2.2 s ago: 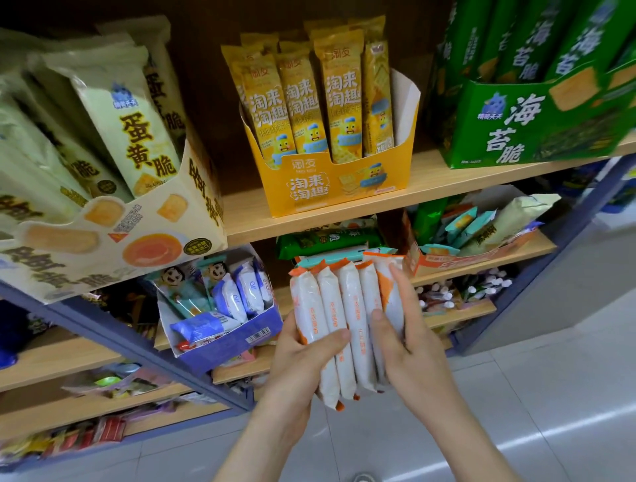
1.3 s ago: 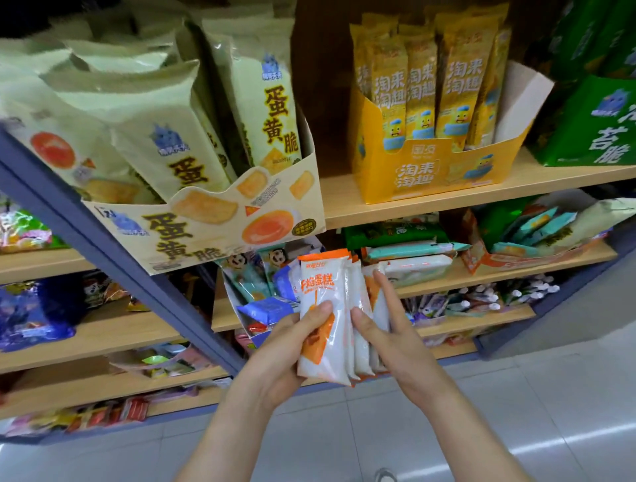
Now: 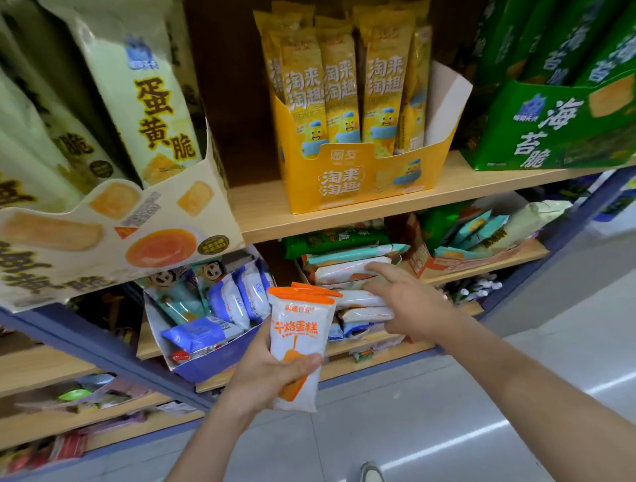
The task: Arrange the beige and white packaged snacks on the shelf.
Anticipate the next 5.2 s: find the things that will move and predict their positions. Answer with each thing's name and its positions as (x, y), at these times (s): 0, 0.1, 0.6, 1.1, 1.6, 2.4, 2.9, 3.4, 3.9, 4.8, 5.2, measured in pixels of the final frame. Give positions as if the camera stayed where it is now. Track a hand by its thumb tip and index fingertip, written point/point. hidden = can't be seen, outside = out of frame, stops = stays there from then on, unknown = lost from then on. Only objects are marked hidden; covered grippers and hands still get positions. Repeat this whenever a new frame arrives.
bunch of white and orange cake packets: (298, 343) (305, 338) (325, 323) (321, 323) (320, 309) (358, 315) (346, 341) (342, 347) (341, 329) stops
bunch of white and orange cake packets: (360, 293) (363, 287) (377, 279) (387, 277) (390, 279) (452, 295) (457, 258) (387, 253) (361, 248) (381, 252) (362, 248)
left hand: (324, 360)/(300, 326) (330, 357)/(305, 319) (346, 343)/(317, 303) (347, 341)/(319, 309) (332, 330)/(319, 301) (354, 340)/(354, 286) (342, 370)/(339, 311) (340, 379)/(339, 314) (348, 367)/(337, 308) (356, 356)/(332, 304) (359, 355)/(336, 303)
right hand: (385, 321)/(360, 283) (383, 313)/(357, 275) (386, 304)/(357, 272) (394, 304)/(364, 274) (403, 298)/(366, 278) (476, 344)/(440, 300) (454, 306)/(429, 258) (367, 268)/(372, 250) (347, 269)/(342, 228) (368, 261)/(405, 233) (396, 248)/(408, 247)

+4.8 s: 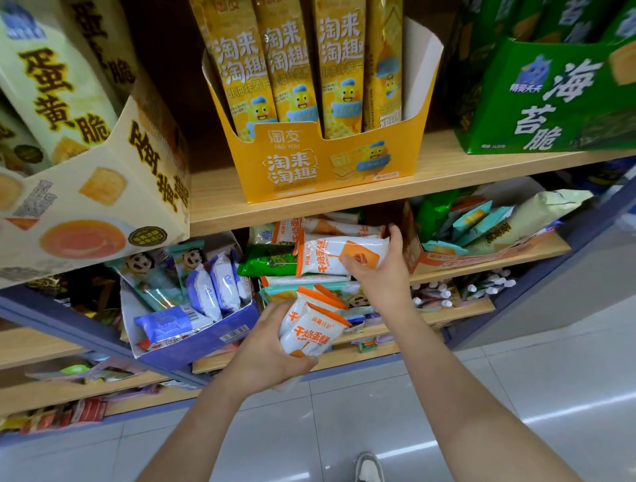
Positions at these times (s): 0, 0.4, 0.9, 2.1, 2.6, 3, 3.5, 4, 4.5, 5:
bunch of white and orange cake packets: (309, 328) (307, 330) (290, 320) (199, 312) (27, 270) (10, 266) outside outside outside (30, 157)
bunch of white and orange cake packets: (338, 248) (324, 235) stops
beige egg yolk crisp packet: hidden hidden hidden outside outside outside outside outside outside (46, 88)
left hand: (321, 357)/(302, 300) (323, 356)/(304, 300) (306, 343)/(290, 295) outside outside outside outside outside outside outside
right hand: (343, 255)/(391, 225) (374, 242)/(394, 240) (377, 267)/(326, 276) (173, 357)/(200, 245) (74, 318)/outside (54, 322)/outside outside outside outside (39, 242)/outside

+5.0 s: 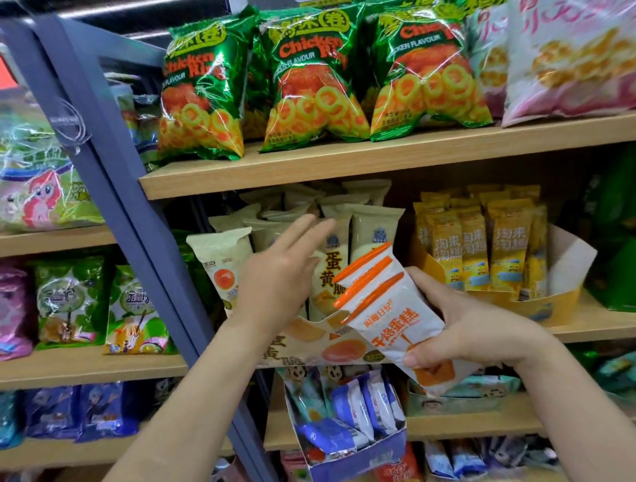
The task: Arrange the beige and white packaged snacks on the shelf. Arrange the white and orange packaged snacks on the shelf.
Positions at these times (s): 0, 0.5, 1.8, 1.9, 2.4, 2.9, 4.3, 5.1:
bunch of white and orange cake packets: (397, 318) (378, 317) (413, 417) (434, 428) outside outside outside (455, 283)
beige display box of egg yolk crisps: (318, 343) (307, 326) (309, 301) stops
beige egg yolk crisp packet: (332, 260) (327, 238) stops
beige egg yolk crisp packet: outside outside outside outside outside outside outside (283, 222)
left hand: (314, 258)/(320, 226) (283, 302)/(260, 259) (405, 410)/(392, 366) (433, 445)/(413, 379) outside/(628, 439) outside outside/(635, 330) (272, 199)/(252, 174)
right hand: (401, 367)/(377, 282) (363, 352)/(372, 278) (406, 389)/(394, 366) (445, 396)/(441, 355) outside/(616, 433) outside outside (432, 289)/(511, 182)

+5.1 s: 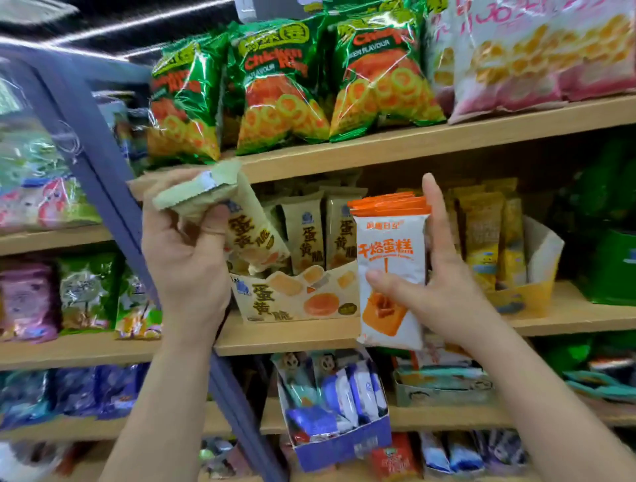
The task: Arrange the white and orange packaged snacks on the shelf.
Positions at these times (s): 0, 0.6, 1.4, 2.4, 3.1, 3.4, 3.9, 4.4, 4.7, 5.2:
bunch of white and orange cake packets: (392, 270) (344, 290) (443, 357) outside outside outside outside outside outside outside
beige egg yolk crisp packet: (234, 217) (267, 238) (285, 242) hidden hidden hidden hidden hidden hidden hidden
bunch of teal snack packets: (610, 374) (610, 374) (610, 374) (610, 374) (610, 374) outside outside outside outside outside
left hand: (221, 197)/(200, 176) (252, 242)/(241, 234) (456, 386)/(446, 349) outside (579, 395)/(620, 359) (631, 395)/outside outside (582, 349)/(565, 347) (584, 364)/(558, 349) (598, 417)/(593, 376)
right hand: (373, 276)/(437, 176) (325, 284)/(375, 211) (439, 371)/(454, 308) outside outside outside outside outside outside outside

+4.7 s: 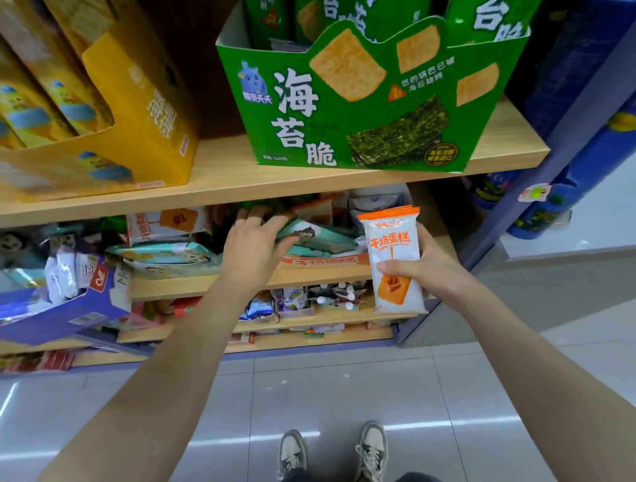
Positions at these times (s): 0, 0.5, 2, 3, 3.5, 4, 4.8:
bunch of white and orange cake packets: (395, 260) (394, 256) (415, 269) (456, 271) (406, 223) (353, 223) (348, 223)
bunch of blue and white snack packets: (370, 204) (370, 204) (384, 232) (401, 243) (341, 311) (328, 306) (334, 308)
bunch of teal snack packets: (318, 238) (305, 258) stops
left hand: (294, 236)/(282, 220) (299, 283)/(316, 245) (378, 248)/(372, 220) (399, 259)/(378, 214) (346, 340)/(322, 248) (332, 330)/(317, 244) (338, 333)/(330, 251)
right hand: (376, 264)/(392, 224) (377, 257)/(388, 234) (398, 270)/(423, 233) (438, 264)/(441, 248) (400, 209)/(408, 196) (350, 242)/(369, 216) (341, 238)/(345, 228)

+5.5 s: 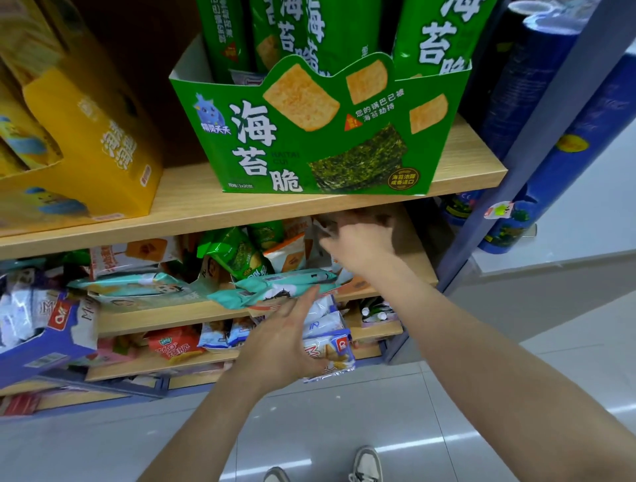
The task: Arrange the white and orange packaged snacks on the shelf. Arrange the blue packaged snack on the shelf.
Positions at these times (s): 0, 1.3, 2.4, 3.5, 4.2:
bunch of white and orange cake packets: (333, 237) (352, 255) (352, 255) hidden hidden
bunch of blue and white snack packets: (324, 338) (326, 340) (72, 340) outside outside
left hand: (332, 360)/(317, 277) (330, 364)/(307, 300) outside/(51, 331) outside outside
right hand: (323, 235)/(338, 231) (361, 268)/(354, 237) (153, 325)/(150, 296) outside outside

